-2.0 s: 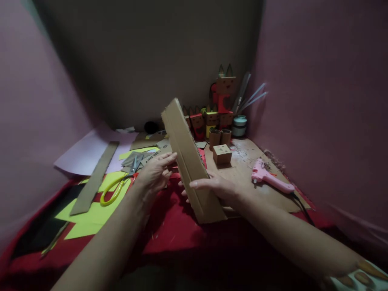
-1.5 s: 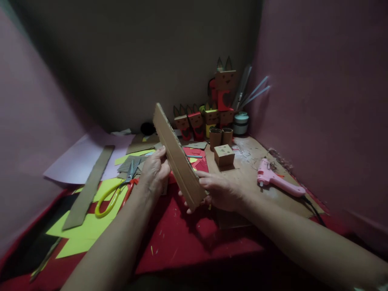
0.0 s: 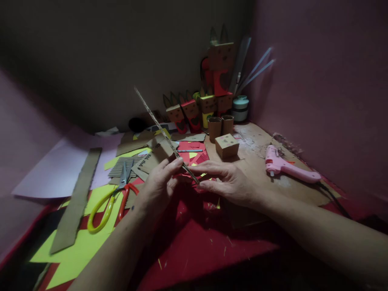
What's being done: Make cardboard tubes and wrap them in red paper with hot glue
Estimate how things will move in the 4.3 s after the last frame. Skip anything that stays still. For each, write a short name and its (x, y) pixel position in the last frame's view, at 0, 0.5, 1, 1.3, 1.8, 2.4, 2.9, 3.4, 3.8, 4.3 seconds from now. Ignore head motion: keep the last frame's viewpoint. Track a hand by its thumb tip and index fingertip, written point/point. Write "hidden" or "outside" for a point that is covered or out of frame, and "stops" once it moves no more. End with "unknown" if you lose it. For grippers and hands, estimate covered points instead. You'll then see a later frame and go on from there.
wide brown cardboard strip: (169, 140) (172, 152) (182, 155) stops
left hand: (184, 160)/(187, 161) (189, 164)/(192, 164) (199, 181)/(198, 170) (197, 183)/(194, 168) (195, 183)/(195, 167) (202, 184)/(201, 172) (201, 185)/(199, 190) (203, 177)/(199, 189) (202, 178)/(199, 191) (198, 180)/(198, 190)
right hand: (198, 187)/(187, 168) (197, 187)/(187, 174) (198, 189)/(187, 177) (199, 189)/(188, 178) (195, 193)/(189, 178) (199, 187)/(193, 177) (198, 185)/(202, 182) (201, 180)/(205, 186) stops

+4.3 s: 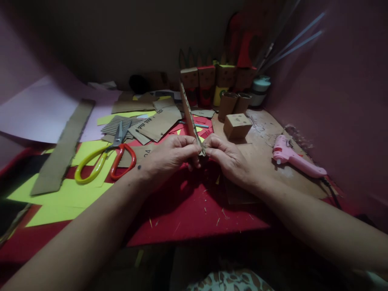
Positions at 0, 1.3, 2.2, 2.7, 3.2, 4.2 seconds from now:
left hand: (204, 150)/(203, 159) (213, 155)/(200, 161) (204, 165)/(202, 165) (202, 161)/(200, 163) stops
right hand: (206, 149)/(210, 156) (206, 148)/(212, 155) (206, 150)/(211, 157) (201, 155)/(208, 159) (203, 155)/(209, 161) (199, 156)/(207, 160)

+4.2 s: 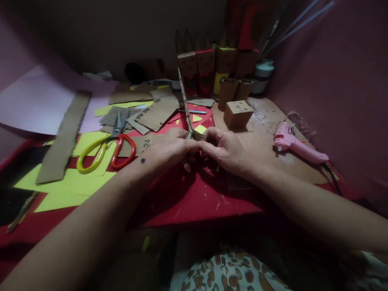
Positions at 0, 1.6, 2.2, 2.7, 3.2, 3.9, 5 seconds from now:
wide brown cardboard strip: (187, 109) (188, 111) (188, 111) (187, 110) (187, 111) (188, 109) (180, 105)
right hand: (197, 144)/(206, 147) (202, 148)/(205, 150) (201, 149)/(204, 149) (202, 149)/(204, 153) (202, 150)/(203, 154) (202, 145)/(201, 148) (194, 140)/(198, 145)

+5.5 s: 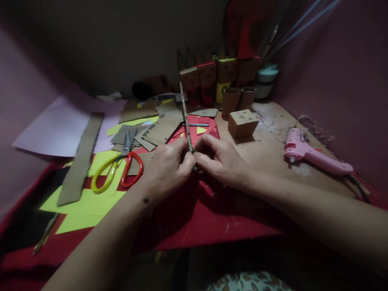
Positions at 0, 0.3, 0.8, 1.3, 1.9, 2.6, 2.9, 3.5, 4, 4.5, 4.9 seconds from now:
left hand: (188, 156)/(185, 163) (189, 156)/(186, 163) (194, 156)/(190, 164) (193, 156)/(192, 165) (193, 156)/(191, 166) (192, 157)/(190, 166) (200, 161)/(191, 168) (193, 163)/(194, 168) (194, 162)/(196, 166) (196, 163)/(196, 169) (195, 156)/(199, 172)
right hand: (199, 155)/(202, 158) (200, 152)/(205, 159) (202, 155)/(207, 161) (201, 152)/(208, 160) (202, 153)/(209, 159) (202, 153)/(209, 159) (201, 153)/(205, 161) (201, 155)/(202, 163) (200, 165)/(199, 161) (202, 166)/(204, 163) (201, 160)/(208, 155)

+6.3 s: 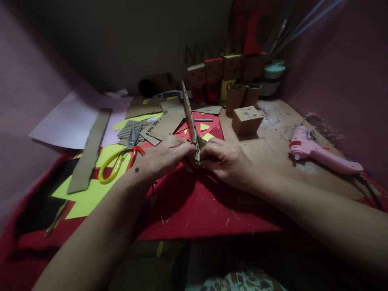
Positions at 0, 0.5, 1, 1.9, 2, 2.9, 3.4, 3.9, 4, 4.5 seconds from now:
wide brown cardboard strip: (190, 120) (191, 119) (188, 121) (187, 123) (187, 123) (186, 120) (190, 119) (186, 118) (186, 118) (182, 111)
left hand: (194, 150)/(200, 166) (193, 151)/(200, 167) (191, 152)/(197, 168) (195, 164)/(200, 169) (195, 164)/(200, 169) (192, 151)/(192, 153) (193, 151)/(187, 159) (188, 149)/(183, 154) (187, 147)/(182, 153) (183, 151)/(180, 162)
right hand: (201, 159)/(204, 163) (202, 160)/(202, 164) (205, 164)/(206, 166) (205, 162)/(207, 167) (206, 163)/(207, 167) (203, 160)/(189, 134) (197, 144)/(201, 145) (193, 144)/(202, 149) (192, 145)/(200, 150) (193, 148)/(200, 155)

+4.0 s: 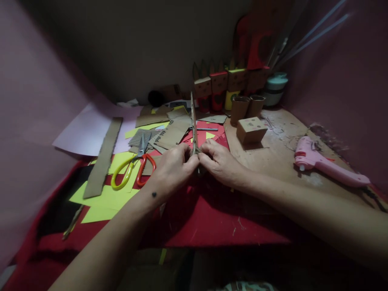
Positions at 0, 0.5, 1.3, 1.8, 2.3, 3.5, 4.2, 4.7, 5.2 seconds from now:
wide brown cardboard strip: (195, 131) (191, 125) (193, 114) (186, 112) (180, 113) (184, 113) (189, 100) (186, 106) (189, 111)
left hand: (195, 157)/(191, 163) (192, 161)/(189, 172) (197, 171)/(197, 182) (196, 166)/(190, 176) (195, 166)/(191, 179) (199, 164)/(198, 176) (199, 164)/(200, 170) (197, 163)/(195, 171) (196, 163)/(194, 171)
right hand: (200, 155)/(208, 161) (201, 159)/(208, 166) (207, 163)/(214, 168) (202, 167)/(210, 173) (207, 167)/(214, 173) (210, 164)/(218, 169) (204, 169)/(206, 173) (207, 163)/(214, 169) (205, 159)/(213, 167)

